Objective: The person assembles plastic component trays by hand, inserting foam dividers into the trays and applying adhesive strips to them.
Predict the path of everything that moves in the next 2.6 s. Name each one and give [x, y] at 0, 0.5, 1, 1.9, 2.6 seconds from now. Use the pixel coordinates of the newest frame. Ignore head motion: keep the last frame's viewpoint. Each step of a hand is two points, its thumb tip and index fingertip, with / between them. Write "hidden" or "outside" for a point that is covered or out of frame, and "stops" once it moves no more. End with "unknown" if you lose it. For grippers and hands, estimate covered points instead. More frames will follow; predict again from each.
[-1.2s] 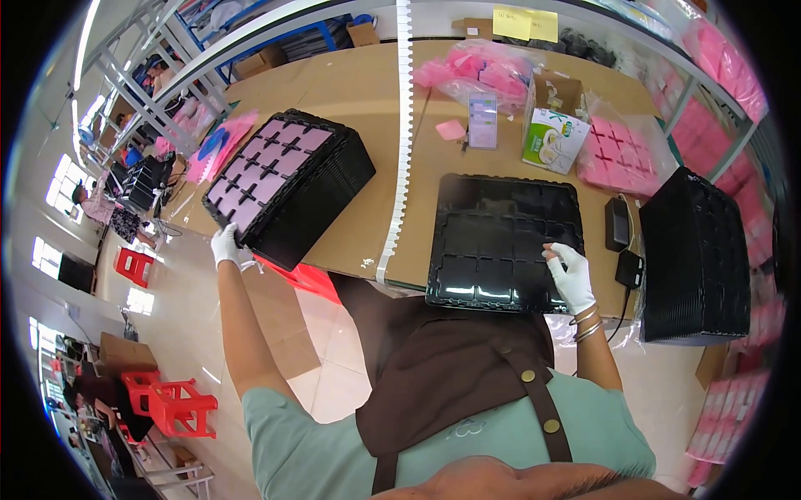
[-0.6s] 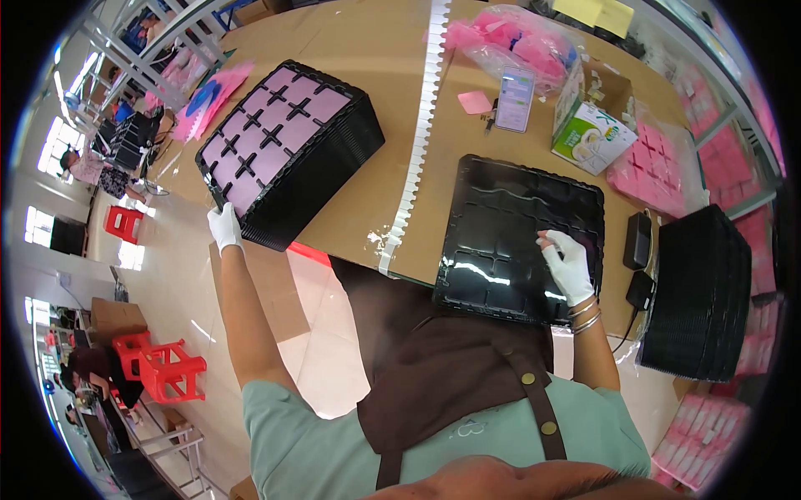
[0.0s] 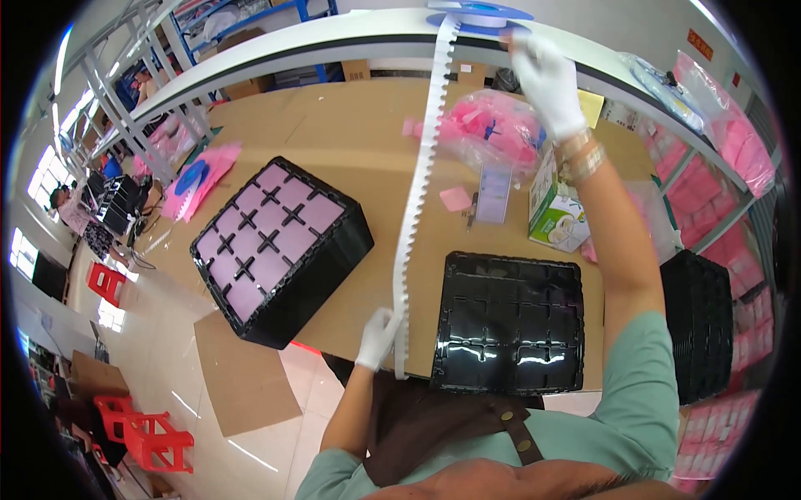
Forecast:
long white adhesive strip: [417, 194] [416, 193] [418, 216] [442, 256] [428, 255]
blue tape reel: [479, 16] [494, 17] [534, 40] hidden hidden
left hand: [399, 318]/[397, 324] [354, 387]/[356, 389] [338, 412]/[337, 416] [387, 308]/[395, 309] [376, 321]/[384, 320]
right hand: [515, 55]/[506, 46] [527, 8]/outside [571, 39]/[563, 24] [441, 342]/[442, 339] [453, 287]/[457, 276]

